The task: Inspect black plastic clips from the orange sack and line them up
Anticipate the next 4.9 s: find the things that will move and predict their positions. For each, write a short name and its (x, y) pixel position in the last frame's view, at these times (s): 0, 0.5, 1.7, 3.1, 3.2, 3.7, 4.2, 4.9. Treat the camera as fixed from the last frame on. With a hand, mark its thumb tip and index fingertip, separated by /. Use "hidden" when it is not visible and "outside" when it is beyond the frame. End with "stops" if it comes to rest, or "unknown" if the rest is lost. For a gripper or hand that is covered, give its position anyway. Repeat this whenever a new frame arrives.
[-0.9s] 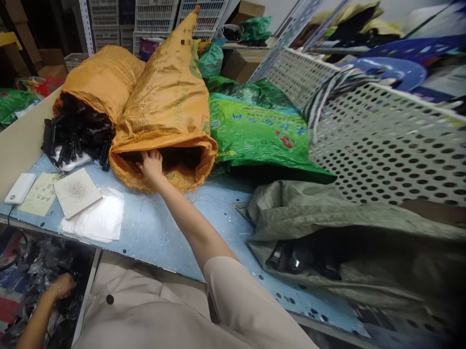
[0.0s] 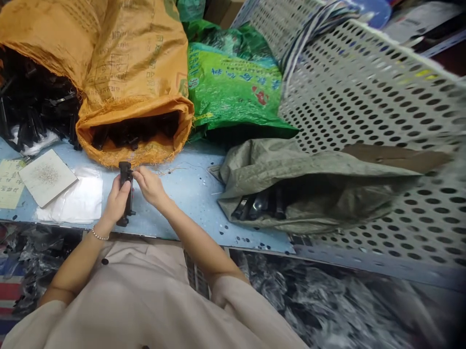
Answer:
bunch of black plastic clips: (125, 193) (143, 201) (178, 201) stops
bunch of black plastic clips: hidden hidden (124, 193) (155, 203) stops
bunch of black plastic clips: hidden hidden hidden (120, 197) (130, 203) (138, 205) stops
bunch of black plastic clips: hidden hidden hidden hidden hidden (125, 178) (116, 184) (128, 195)
left hand: (129, 183)/(129, 178) (141, 192)/(141, 189) (126, 183)/(126, 190) (124, 186)/(120, 180) (128, 193)/(125, 183) (122, 171)/(130, 169) (116, 170)/(120, 173) (115, 190)/(115, 186)
right hand: (135, 174)/(134, 181) (123, 148)/(127, 146) (127, 182)/(133, 185) (129, 149)/(133, 151) (135, 139)/(141, 136) (143, 176)/(135, 192) (121, 201)/(129, 200) (112, 150)/(115, 140)

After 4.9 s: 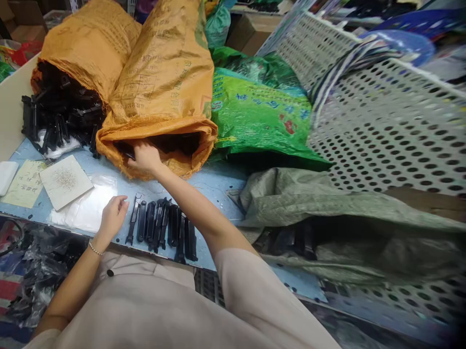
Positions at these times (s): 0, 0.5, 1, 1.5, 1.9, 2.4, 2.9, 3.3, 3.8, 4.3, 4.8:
bunch of black plastic clips: (141, 220) (141, 220) (141, 220) (141, 220) (141, 220) (141, 220) (141, 220) (138, 210) (136, 209) (109, 207) (107, 226)
bunch of black plastic clips: hidden (134, 200) (120, 206) (133, 208) (123, 200) (117, 202) (101, 208) hidden hidden hidden hidden
left hand: (129, 200)/(128, 196) (139, 194)/(138, 190) (128, 201)/(125, 195) (122, 206)/(125, 197) (101, 206)/(98, 208) (86, 210)/(96, 202) (106, 245)/(117, 222) (37, 274)/(36, 282) (106, 219)/(105, 221) (96, 210)/(95, 211) (91, 221)/(99, 201)
right hand: (129, 160)/(133, 150) (144, 174)/(146, 180) (159, 221)/(163, 213) (132, 230)/(132, 213) (126, 214)/(122, 213) (121, 214)/(115, 216) (100, 234)/(100, 225) (146, 212)/(147, 205) (147, 213)/(144, 199) (114, 215)/(113, 214) (112, 227)/(112, 230)

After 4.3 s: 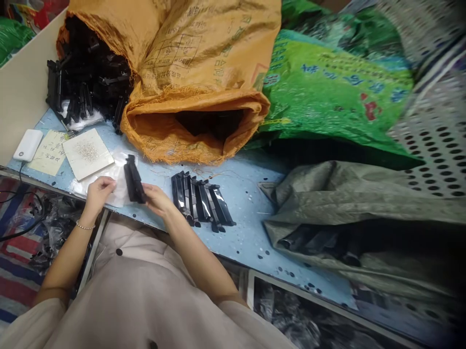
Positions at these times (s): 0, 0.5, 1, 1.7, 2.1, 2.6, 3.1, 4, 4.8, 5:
bunch of black plastic clips: (202, 201) (202, 201) (202, 201) (202, 201) (202, 201) (202, 201) (202, 201) (196, 200) (145, 175) (156, 180)
bunch of black plastic clips: (183, 196) (183, 196) (181, 199) (161, 176) (143, 175) (129, 198) (135, 209) hidden hidden hidden
bunch of black plastic clips: (134, 179) (131, 197) hidden hidden hidden hidden hidden hidden hidden hidden
left hand: (116, 184)/(115, 185) (111, 193)/(121, 175) (66, 235)/(68, 232) (129, 184)/(130, 188) (116, 187)/(122, 186) (115, 202)/(125, 178) (110, 194)/(112, 168) (79, 233)/(74, 234) (122, 183)/(115, 184) (116, 184)/(117, 183)
right hand: (135, 190)/(133, 190) (131, 202)/(131, 205) (176, 186)/(164, 177) (160, 189)/(153, 190) (144, 185)/(145, 189) (131, 205)/(131, 205) (146, 221)/(145, 223) (203, 208)/(205, 194) (144, 184)/(144, 185) (157, 191)/(157, 191)

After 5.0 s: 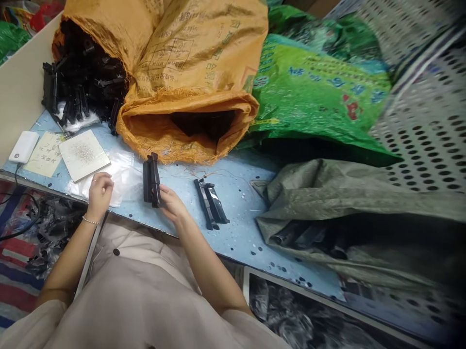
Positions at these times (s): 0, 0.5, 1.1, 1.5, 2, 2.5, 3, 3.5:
bunch of black plastic clips: (211, 204) (211, 204) (211, 203) (180, 186) (152, 173) (153, 177) (154, 178) (151, 204)
bunch of black plastic clips: (151, 180) (125, 186) hidden hidden hidden hidden hidden hidden
left hand: (113, 185)/(114, 184) (126, 214)/(138, 195) (71, 239)/(65, 238) (135, 183)/(133, 183) (123, 176)/(121, 178) (129, 182)/(128, 184) (121, 185)/(128, 182) (125, 183)/(133, 172)
right hand: (153, 191)/(153, 191) (127, 199)/(127, 201) (217, 212)/(218, 211) (177, 196)/(172, 196) (144, 182)/(142, 181) (146, 187)/(142, 186) (149, 188)/(146, 188) (156, 214)/(152, 215)

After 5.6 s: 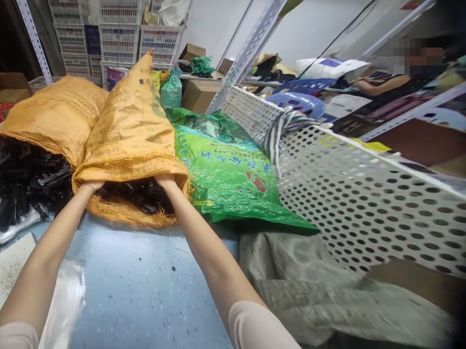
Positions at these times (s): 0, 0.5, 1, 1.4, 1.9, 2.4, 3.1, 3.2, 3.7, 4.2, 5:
orange woven sack: (131, 141) (124, 170) (111, 272) stops
bunch of black plastic clips: hidden hidden (61, 346) outside outside outside outside stops
bunch of black plastic clips: hidden hidden hidden hidden hidden (156, 270) outside outside outside outside outside
right hand: (150, 167)/(149, 161) (139, 220)/(135, 211) (138, 260)/(131, 256) (112, 308)/(112, 310) outside (158, 273)/(158, 261) (127, 318)/(129, 303) (129, 330)/(134, 318) (130, 347)/(139, 318) outside (120, 333)/(122, 295)

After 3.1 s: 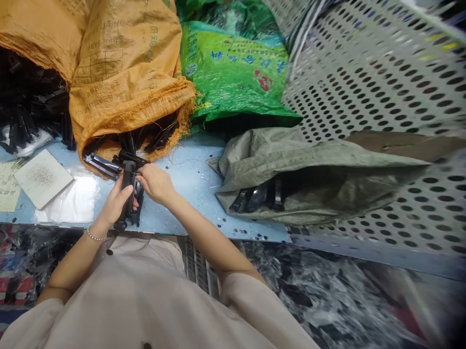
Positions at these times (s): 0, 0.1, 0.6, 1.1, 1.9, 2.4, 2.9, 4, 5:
bunch of black plastic clips: (127, 189) (129, 190) (128, 184) (119, 183) (126, 214) stops
bunch of black plastic clips: hidden hidden hidden hidden (116, 172) (113, 187) (112, 204) (123, 206) (123, 206)
bunch of black plastic clips: (103, 166) (103, 166) (103, 166) (103, 166) (103, 166) (103, 166) (101, 164) (102, 194) hidden
bunch of black plastic clips: hidden hidden hidden hidden (127, 148) (127, 148) (127, 148) (127, 148) (117, 191)
left hand: (132, 185)/(133, 177) (135, 189)/(135, 177) (132, 190)/(127, 164) (123, 173)/(122, 161) (122, 182)/(117, 167) (116, 175)/(120, 173) (107, 194)/(103, 188) (104, 188)/(103, 188) (123, 180)/(123, 178)
right hand: (136, 177)/(137, 178) (138, 178)/(141, 183) (139, 178)/(144, 175) (126, 208)/(132, 201) (132, 184)/(131, 169) (122, 187)/(125, 192) (111, 169)/(112, 164) (125, 166)/(127, 165) (123, 169)/(128, 175)

